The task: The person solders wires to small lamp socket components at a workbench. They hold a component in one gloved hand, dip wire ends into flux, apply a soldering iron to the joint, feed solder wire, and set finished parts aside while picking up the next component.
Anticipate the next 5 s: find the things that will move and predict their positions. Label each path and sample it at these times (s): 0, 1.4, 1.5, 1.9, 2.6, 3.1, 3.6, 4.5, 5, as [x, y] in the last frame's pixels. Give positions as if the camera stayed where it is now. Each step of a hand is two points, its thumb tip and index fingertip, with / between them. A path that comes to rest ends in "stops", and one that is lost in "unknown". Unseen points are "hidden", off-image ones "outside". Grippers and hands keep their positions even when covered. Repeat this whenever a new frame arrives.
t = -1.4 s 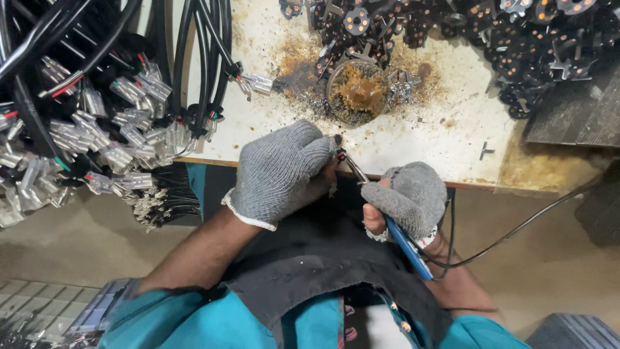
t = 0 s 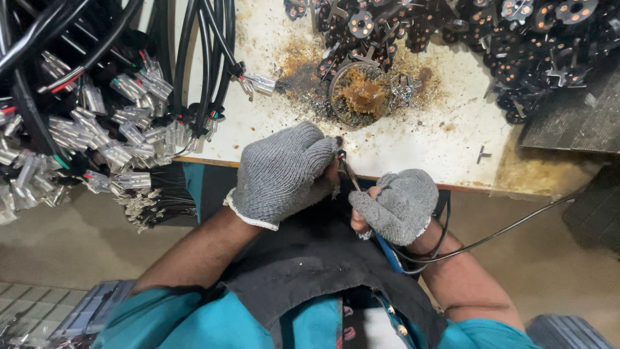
blue-handled soldering iron: [378, 231] [392, 234] [392, 233] [390, 230] [469, 117] [442, 169] [395, 183] [383, 193] [389, 188]
small round black socket disc: [341, 154] [342, 152] [343, 152] [343, 152] [342, 153] [343, 153] [342, 154] [341, 155] [346, 168]
small round black socket disc: hidden hidden hidden hidden hidden [388, 138] [379, 140] [364, 144] [362, 150]
left hand: [332, 170]/[330, 151] [336, 159]/[331, 147] [336, 160]/[332, 146] [335, 167]/[334, 146] [333, 155]/[327, 153] [334, 155]/[330, 153] [334, 167]/[330, 153] [329, 173]/[323, 159] [265, 203]/[265, 191]
right hand: [350, 203]/[363, 222] [363, 206]/[363, 200] [361, 206]/[359, 201] [362, 204]/[362, 199] [419, 84]/[485, 54] [399, 138]/[441, 123] [367, 151]/[371, 149] [356, 155]/[355, 155] [373, 167]/[367, 153]

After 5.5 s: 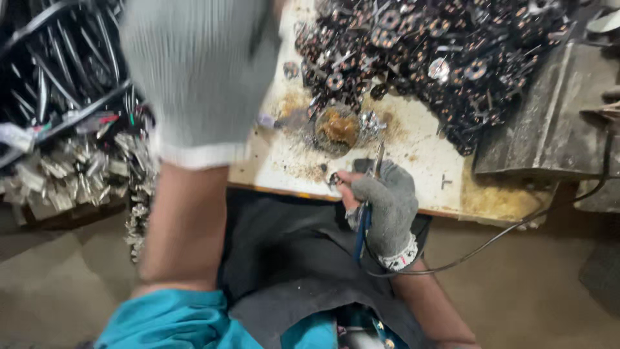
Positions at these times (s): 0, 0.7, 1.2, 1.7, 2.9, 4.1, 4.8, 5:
blue-handled soldering iron: [368, 204] [372, 212] [381, 232] [392, 238] [394, 226] [366, 207] [383, 226] [377, 231]
black cable with red and green wires: [236, 119] [240, 172] [308, 223] [322, 222] [317, 215] [285, 131] [314, 191] [314, 191]
left hand: [264, 44]/[250, 27] [247, 150]/[231, 126] [285, 256]/[300, 225] [324, 229]/[321, 220] [330, 221]/[321, 212] [311, 139]/[298, 129] [321, 198]/[316, 184] [321, 200]/[316, 185]
right hand: [340, 184]/[345, 178] [339, 199]/[347, 179] [334, 222]/[337, 220] [343, 225]/[342, 218] [343, 217]/[348, 215] [338, 196]/[341, 183] [356, 236]/[366, 197] [352, 241]/[361, 204]

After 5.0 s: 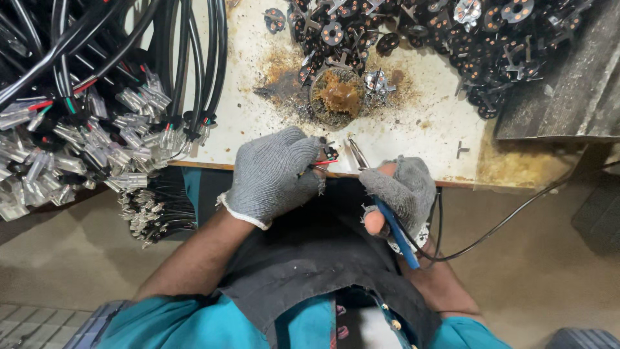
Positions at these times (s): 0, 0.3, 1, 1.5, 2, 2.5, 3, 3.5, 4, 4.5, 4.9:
blue-handled soldering iron: [384, 208] [381, 218] [370, 219] [372, 219] [381, 220] [372, 221] [374, 220] [411, 195] [382, 168] [382, 168] [395, 172]
black cable with red and green wires: [312, 165] [315, 163] [325, 163] [322, 162] [322, 160] [323, 160] [324, 162] [323, 159] [323, 161] [324, 160] [318, 170]
left hand: [321, 174]/[314, 158] [318, 172]/[313, 156] [321, 170]/[320, 156] [323, 171]/[325, 150] [325, 168]/[322, 149] [324, 170]/[324, 151] [324, 171]/[323, 152] [324, 164]/[321, 150] [326, 166]/[320, 151] [327, 168]/[323, 148] [328, 179]/[325, 165]
right hand: [357, 221]/[366, 179] [353, 200]/[356, 190] [347, 195]/[356, 215] [349, 198]/[356, 204] [361, 200]/[358, 191] [348, 196]/[359, 212] [353, 205]/[353, 196] [369, 170]/[375, 169] [349, 159]/[347, 150] [328, 170]/[354, 150] [340, 167]/[343, 163]

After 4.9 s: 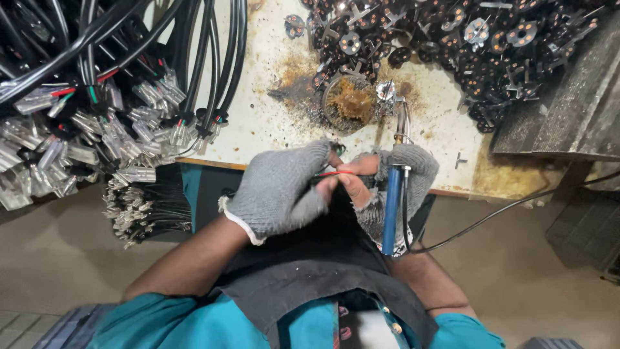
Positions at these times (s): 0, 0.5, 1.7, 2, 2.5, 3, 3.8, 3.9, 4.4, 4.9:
blue-handled soldering iron: [395, 179] [394, 184] [415, 175] [413, 175] [407, 174] [393, 202] [367, 179] [367, 179] [367, 181] [373, 211]
black cable with red and green wires: [322, 174] [317, 174] [289, 104] [288, 101] [293, 98] [309, 193] [310, 159] [310, 159] [313, 156] [316, 157]
small round black socket disc: [336, 148] [335, 141] [305, 66] [300, 61] [303, 56] [345, 179] [330, 150] stops
left hand: [332, 183]/[329, 169] [326, 186]/[320, 179] [320, 116]/[306, 108] [318, 110]/[305, 102] [319, 107]/[306, 101] [319, 215]/[317, 211] [320, 168]/[312, 158] [321, 168]/[314, 156] [324, 164]/[315, 152] [325, 159]/[317, 152]
right hand: [343, 172]/[345, 168] [341, 179]/[346, 179] [371, 153]/[380, 154] [372, 154]/[398, 146] [367, 150]/[372, 151] [338, 183]/[354, 166] [333, 164]/[340, 144] [334, 164]/[340, 145] [334, 164]/[338, 143] [343, 200]/[351, 173]

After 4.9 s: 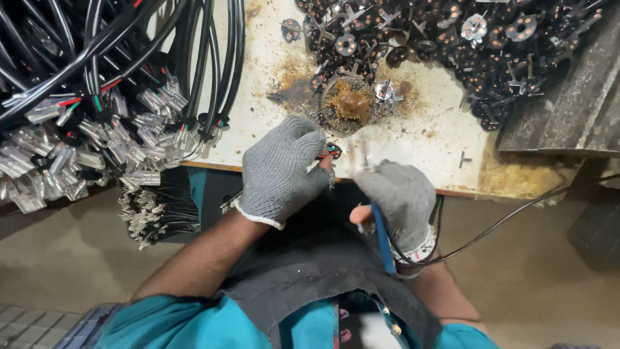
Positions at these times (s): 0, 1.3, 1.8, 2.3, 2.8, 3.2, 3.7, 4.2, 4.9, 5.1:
blue-handled soldering iron: [376, 211] [380, 218] [375, 225] [376, 224] [380, 227] [384, 230] [447, 112] [395, 187] [392, 165] [373, 182]
small round black socket disc: hidden hidden hidden hidden hidden hidden hidden [357, 172] [367, 144] [364, 145]
right hand: [345, 201]/[353, 174] [357, 197]/[360, 188] [356, 208]/[351, 194] [358, 207]/[354, 192] [362, 212]/[359, 204] [367, 207]/[375, 210] [394, 100]/[436, 84] [364, 168]/[376, 163] [363, 151]/[378, 137] [360, 158]/[363, 151]

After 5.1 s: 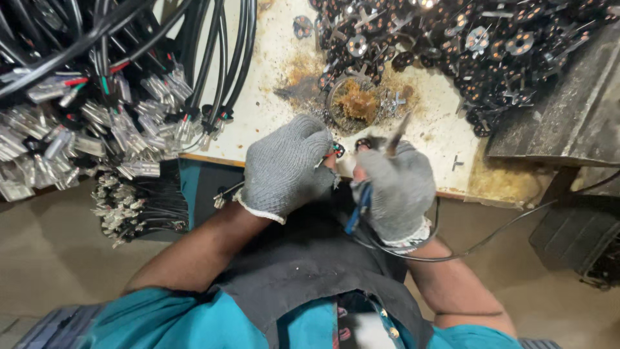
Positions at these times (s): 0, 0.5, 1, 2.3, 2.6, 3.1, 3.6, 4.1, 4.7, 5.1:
blue-handled soldering iron: [370, 182] [357, 211] [397, 186] [369, 181] [369, 184] [388, 189] [417, 227] [410, 231] [404, 250] [410, 227]
black cable with red and green wires: [325, 157] [303, 152] [319, 160] hidden hidden hidden hidden hidden hidden hidden
black cable with red and green wires: [247, 53] [247, 53] [247, 53] hidden [247, 9] [257, 79] [308, 216] [326, 212] [321, 207] [315, 205]
small round black socket disc: [363, 145] [340, 170] [353, 148] [352, 145] [343, 154] stops
left hand: [330, 156]/[324, 151] [322, 157]/[312, 148] [331, 166]/[321, 153] outside [256, 85]/[224, 72] [236, 133]/[238, 111] [262, 240]/[268, 217] [336, 222]/[331, 209] [330, 216]/[342, 199] [339, 216]/[330, 204]
right hand: [358, 158]/[362, 151] [342, 187]/[345, 170] [345, 176]/[358, 148] [355, 158]/[352, 158] [337, 164]/[349, 164] [347, 171]/[361, 149] [366, 211]/[369, 202] [354, 215]/[361, 207] [350, 226]/[356, 219] [352, 218]/[358, 207]

